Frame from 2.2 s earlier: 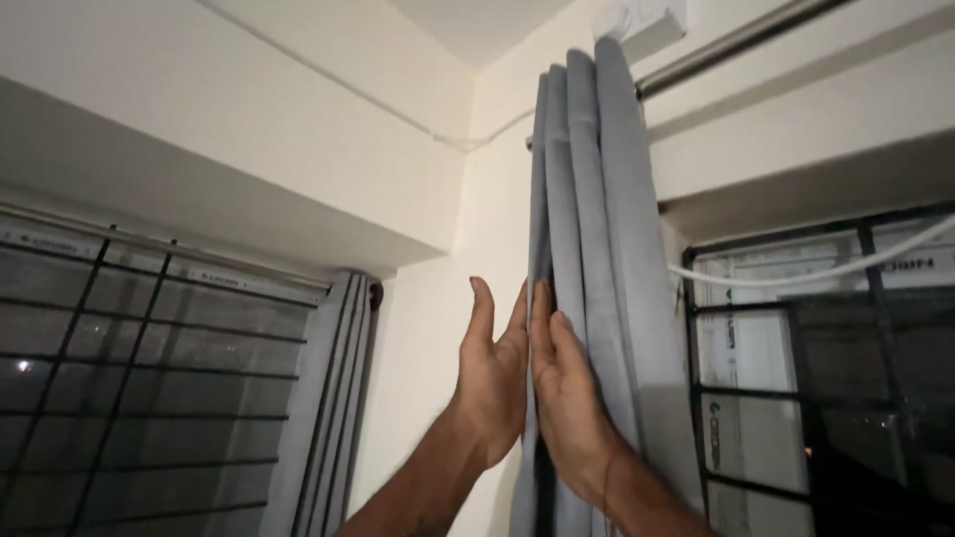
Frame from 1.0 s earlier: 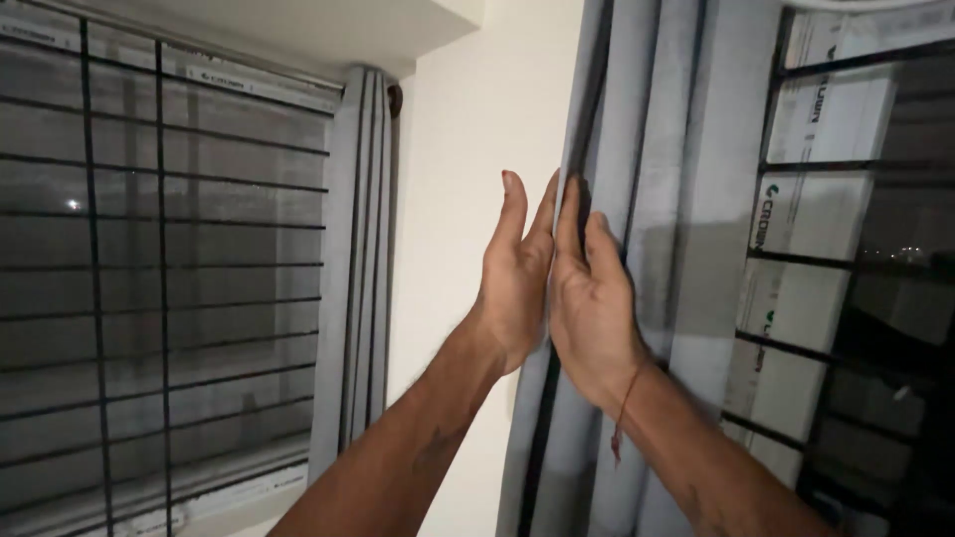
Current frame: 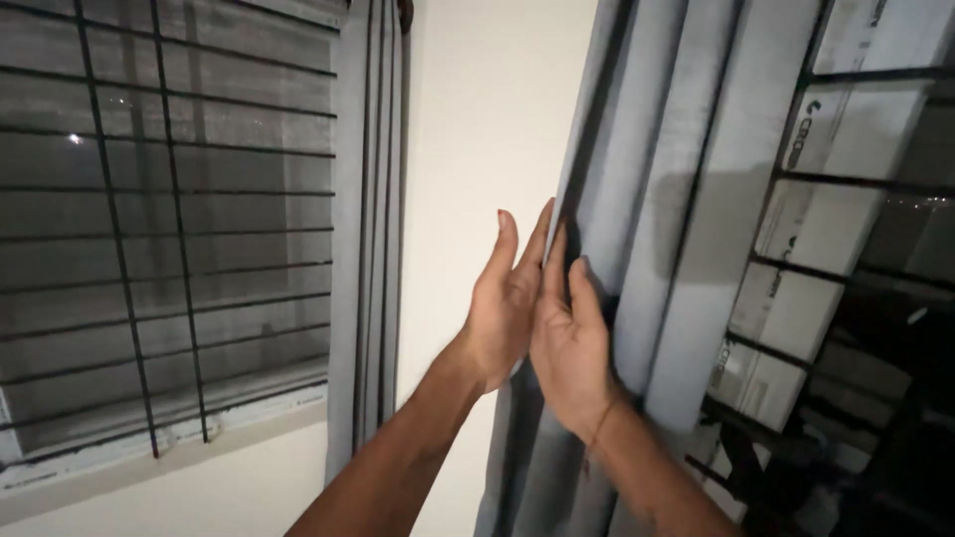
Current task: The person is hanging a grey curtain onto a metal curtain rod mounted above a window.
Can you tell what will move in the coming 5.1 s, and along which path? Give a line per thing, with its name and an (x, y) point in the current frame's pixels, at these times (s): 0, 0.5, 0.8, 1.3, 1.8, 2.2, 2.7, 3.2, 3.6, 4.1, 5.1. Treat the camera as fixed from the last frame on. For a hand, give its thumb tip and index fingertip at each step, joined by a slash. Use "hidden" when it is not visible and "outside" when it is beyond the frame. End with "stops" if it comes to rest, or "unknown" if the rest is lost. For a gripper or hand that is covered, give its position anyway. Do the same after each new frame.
grey eyelet curtain: (642, 261) (628, 302) (625, 329) (601, 337) (617, 363) (609, 375) (600, 379) (651, 288) (711, 62) outside outside
left hand: (494, 213)/(555, 207) (477, 266)/(542, 255) (489, 297)/(538, 286) (469, 341)/(510, 331) (472, 386)/(507, 376) (468, 426)/(491, 417) (475, 487)/(483, 477) (517, 331)/(523, 303) outside/(602, 12) outside outside
right hand: (586, 261)/(545, 227) (566, 299)/(529, 264) (563, 335)/(525, 299) (534, 373)/(493, 349) (528, 414)/(487, 391) (510, 445)/(476, 431) (501, 502)/(491, 501) (526, 416)/(545, 352) outside outside outside

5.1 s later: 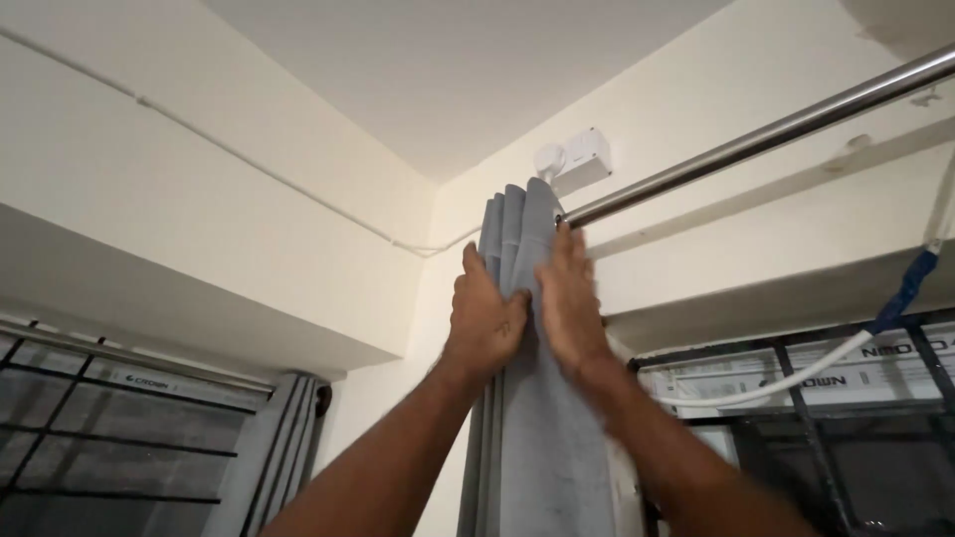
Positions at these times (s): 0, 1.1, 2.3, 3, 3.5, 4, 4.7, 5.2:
grey eyelet curtain: (534, 395) (549, 514) outside outside outside outside outside outside
left hand: (522, 295)/(472, 246) (498, 484)/(506, 426) outside outside/(531, 512) outside outside (517, 467)/(574, 472) (562, 513)/(566, 480)
right hand: (541, 268)/(571, 220) (558, 464)/(562, 402) outside outside/(613, 458) outside/(609, 462) outside/(617, 456) (599, 478)/(627, 407) (578, 483)/(604, 411)

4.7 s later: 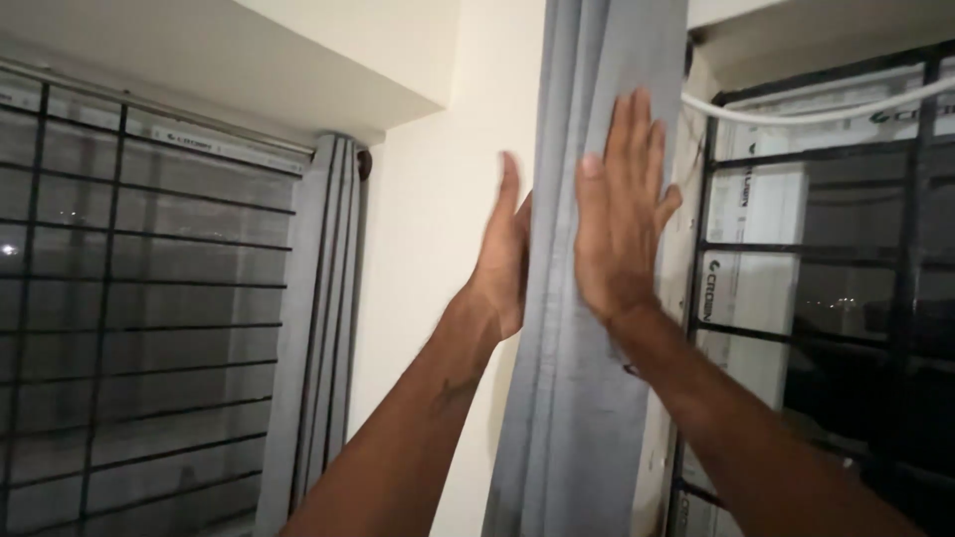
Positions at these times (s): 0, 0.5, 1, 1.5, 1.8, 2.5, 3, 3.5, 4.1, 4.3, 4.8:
grey eyelet curtain: (579, 336) (567, 348) (557, 360) (558, 359) (580, 378) (564, 383) (596, 417) (675, 435) (648, 412) stops
left hand: (506, 161)/(565, 182) (548, 196)/(557, 186) (511, 284)/(546, 287) (472, 383)/(528, 388) (494, 248)/(554, 274) (526, 337)/(552, 345) (507, 445)/(557, 460) (685, 403)/(627, 329) (584, 402)/(535, 361) (590, 373)/(564, 336) (557, 400)/(542, 368)
right hand: (588, 160)/(631, 99) (566, 169)/(604, 106) (545, 275)/(568, 216) (537, 439)/(563, 384) (652, 267)/(693, 242) (583, 347)/(622, 323) (618, 495)/(640, 455) (704, 381)/(735, 333) (690, 381)/(715, 361) (671, 396)/(701, 371) (704, 453)/(703, 453)

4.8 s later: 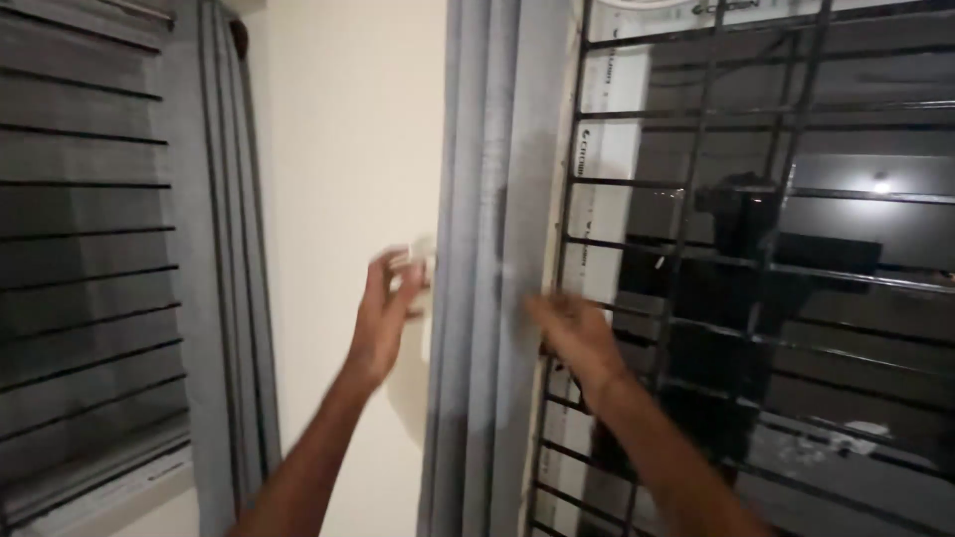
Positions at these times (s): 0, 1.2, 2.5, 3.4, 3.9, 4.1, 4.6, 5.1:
grey eyelet curtain: (489, 276) (508, 311) hidden hidden hidden hidden hidden hidden
left hand: (412, 275)/(404, 253) (450, 386)/(477, 378) (709, 479)/(712, 473) unknown
right hand: (528, 303)/(534, 307) (528, 392)/(512, 385) (797, 515)/(777, 492) unknown

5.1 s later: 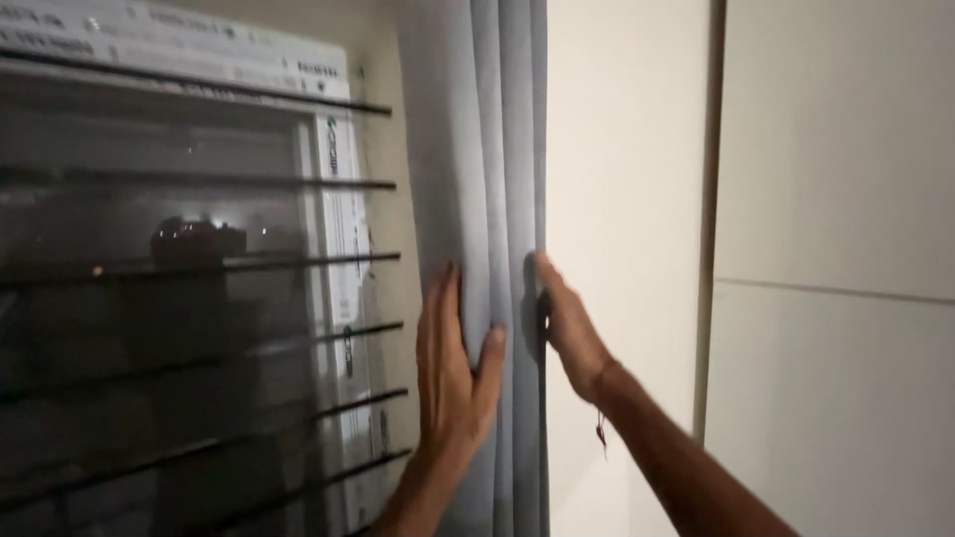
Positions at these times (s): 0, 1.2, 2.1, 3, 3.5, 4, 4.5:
grey eyelet curtain: (486, 283) (497, 369) (497, 347) (497, 133) (480, 88) (480, 80) (508, 90)
left hand: (502, 327)/(446, 270) (519, 332)/(439, 302) (469, 452)/(398, 408) (521, 100)/(448, 19) (428, 29)/(423, 18) (362, 22)/outside (378, 29)/outside
right hand: (544, 259)/(541, 262) (584, 305)/(525, 322) (590, 436)/(566, 445) (510, 69)/(513, 54) outside/(438, 16) outside/(390, 8) outside/(397, 3)

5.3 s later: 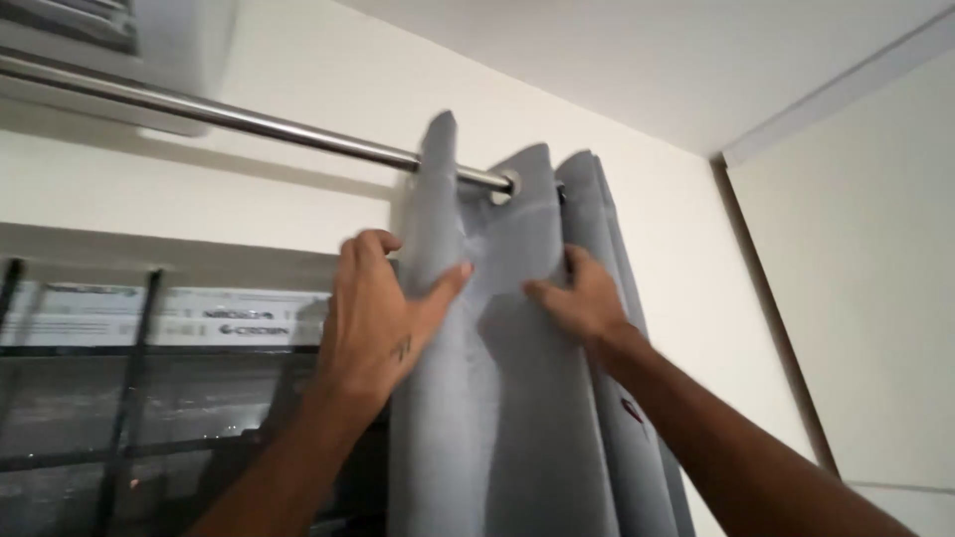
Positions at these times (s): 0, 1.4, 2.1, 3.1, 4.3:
grey eyelet curtain: (522, 365) (472, 347) (476, 352) (477, 340) (484, 311)
left hand: (470, 273)/(388, 246) (353, 221)/(308, 220) (365, 201)/(356, 223) (377, 199)/(341, 187) (345, 196)/(370, 138)
right hand: (532, 281)/(568, 246) (514, 212)/(526, 209) (519, 250)/(522, 233) (479, 230)/(500, 217) (542, 236)/(549, 191)

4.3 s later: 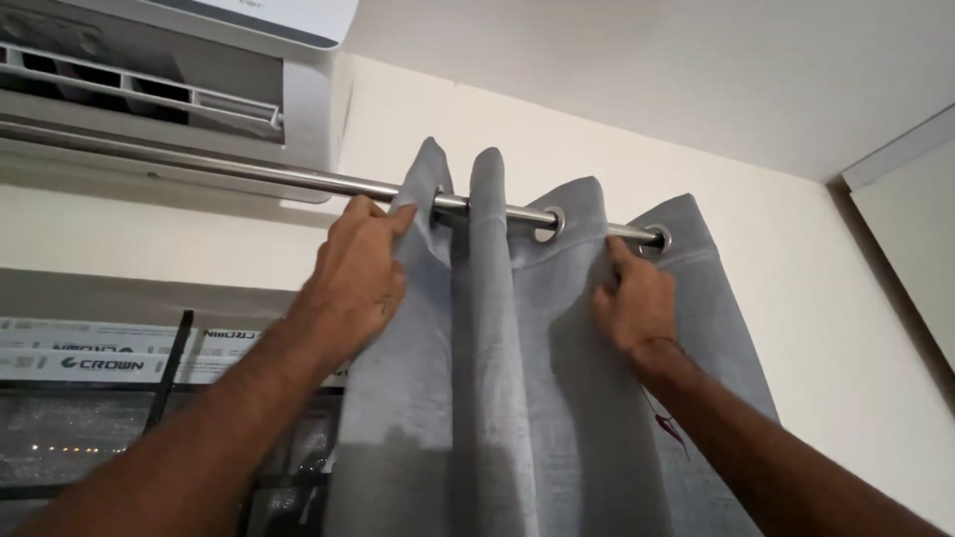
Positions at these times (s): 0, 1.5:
grey eyelet curtain: (545, 373) (510, 374)
left hand: (389, 263)/(410, 204) (291, 237)/(303, 188)
right hand: (607, 284)/(611, 234) (549, 242)/(579, 220)

